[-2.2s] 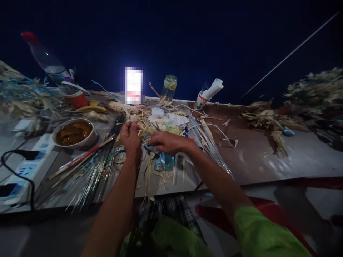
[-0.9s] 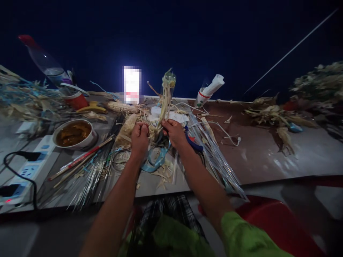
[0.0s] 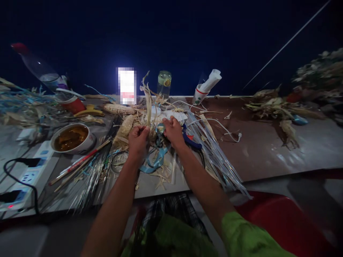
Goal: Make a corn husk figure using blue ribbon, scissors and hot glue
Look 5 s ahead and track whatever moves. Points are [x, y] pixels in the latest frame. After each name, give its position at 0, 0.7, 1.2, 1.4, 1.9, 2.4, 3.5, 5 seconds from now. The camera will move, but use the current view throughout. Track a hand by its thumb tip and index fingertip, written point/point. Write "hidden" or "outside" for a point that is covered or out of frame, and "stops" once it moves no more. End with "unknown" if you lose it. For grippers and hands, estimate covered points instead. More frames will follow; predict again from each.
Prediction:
long frayed corn husk: [148, 105] [155, 108] [160, 111] [163, 109] [204, 107] [201, 115] stops
small corn husk figure: [141, 127] [146, 129] [146, 129] [147, 130] [138, 125] [137, 124] [143, 126] [151, 129]
light blue ribbon: [156, 161] [156, 161] [156, 161] [156, 161] [156, 161] [160, 152] [161, 152] [154, 158]
left hand: [149, 128]/[147, 130] [154, 130]/[151, 132] [152, 129]/[151, 134] [155, 130]/[153, 136] [144, 126]/[146, 130] [144, 127]/[145, 131] [148, 129]/[149, 128] [157, 132]/[156, 130]
right hand: [162, 119]/[162, 118] [155, 124]/[156, 126] [156, 123]/[157, 127] [159, 122]/[158, 124] [196, 108]/[197, 102] [165, 121]/[161, 119] [186, 113]/[183, 111] [158, 122]/[158, 123]

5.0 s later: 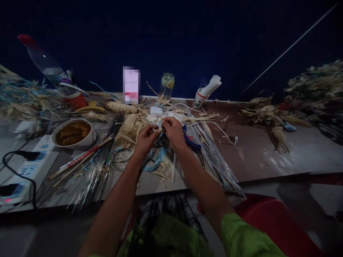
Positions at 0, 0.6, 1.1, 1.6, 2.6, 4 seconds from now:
small corn husk figure: [154, 128] [137, 123] [137, 123] [141, 122] stops
left hand: [161, 131]/[159, 129] [143, 123]/[143, 129] [141, 124]/[141, 129] [147, 124]/[145, 130] stops
right hand: [162, 121]/[162, 122] [150, 103]/[148, 104] [134, 98]/[134, 101] [175, 114]/[174, 111] [153, 144]/[154, 143] [158, 148]/[160, 134]

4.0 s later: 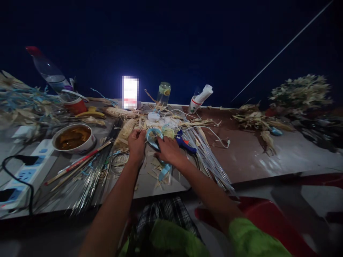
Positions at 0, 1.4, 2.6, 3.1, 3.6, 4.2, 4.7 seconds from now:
light blue ribbon: [162, 158] [172, 174] stops
black-handled scissors: [154, 144] hidden [163, 127] [155, 136] [153, 139] [156, 136] [154, 132]
short corn husk strip: hidden hidden hidden hidden [156, 131] [157, 134] [161, 142]
right hand: [156, 152]/[158, 138] [195, 112]/[185, 111] [177, 108]/[173, 119] [159, 125]/[156, 131] [156, 131]/[151, 131] [155, 138]/[156, 130] [150, 140]/[151, 132]

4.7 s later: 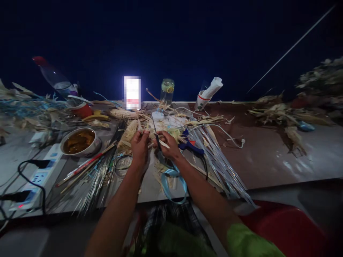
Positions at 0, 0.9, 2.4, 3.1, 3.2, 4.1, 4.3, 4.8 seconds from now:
small corn husk figure: [143, 130] hidden hidden [143, 130] [143, 130] [147, 131] [147, 132] [149, 133]
right hand: [152, 142]/[153, 134] [148, 145]/[147, 140] [148, 145]/[147, 141] [147, 145]/[146, 144] [148, 144]/[146, 142] [159, 142]/[158, 135] [161, 141]/[157, 136] [157, 142]/[156, 140]

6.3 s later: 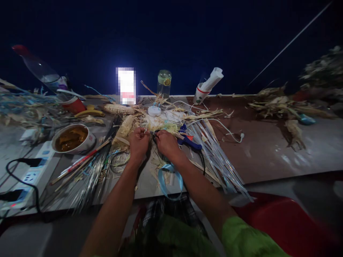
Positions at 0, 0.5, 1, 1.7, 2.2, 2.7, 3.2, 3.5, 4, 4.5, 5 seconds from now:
small corn husk figure: [145, 131] [154, 132] [155, 129] [153, 131] [155, 130] [156, 129] [157, 129] [157, 130] [157, 130] [156, 129] [153, 131]
left hand: [149, 132]/[148, 133] [157, 135]/[156, 133] [157, 136]/[159, 136] [156, 133]/[153, 132] [156, 132]/[152, 130] [158, 133]/[154, 130] [159, 134]/[157, 132] [159, 134]/[157, 132] [158, 134]/[156, 133] [157, 134]/[154, 133] [155, 132]/[150, 132]
right hand: [156, 138]/[154, 138] [157, 127]/[157, 130] [157, 126]/[156, 128] [167, 120]/[167, 123] [160, 124]/[161, 128] [159, 124]/[160, 129] [160, 125]/[160, 129] [160, 124]/[160, 129] [159, 124]/[160, 129] [160, 123]/[160, 126] [172, 118]/[169, 121]

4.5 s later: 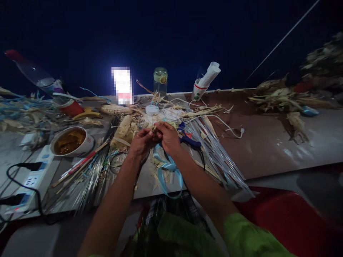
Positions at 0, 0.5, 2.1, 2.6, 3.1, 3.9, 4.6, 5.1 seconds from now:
small corn husk figure: [153, 128] [150, 130] [140, 130] [144, 131] stops
light blue ribbon: [169, 168] [169, 168] [177, 150] hidden hidden [172, 156] stops
blue hot glue gun: [188, 140] [188, 140] [171, 135] hidden hidden [164, 138] [168, 136] [167, 138]
left hand: [154, 133]/[152, 132] [151, 132]/[147, 131] [141, 130]/[136, 129] stops
right hand: [156, 122]/[157, 125] [169, 116]/[165, 119] [168, 143]/[166, 135] unknown

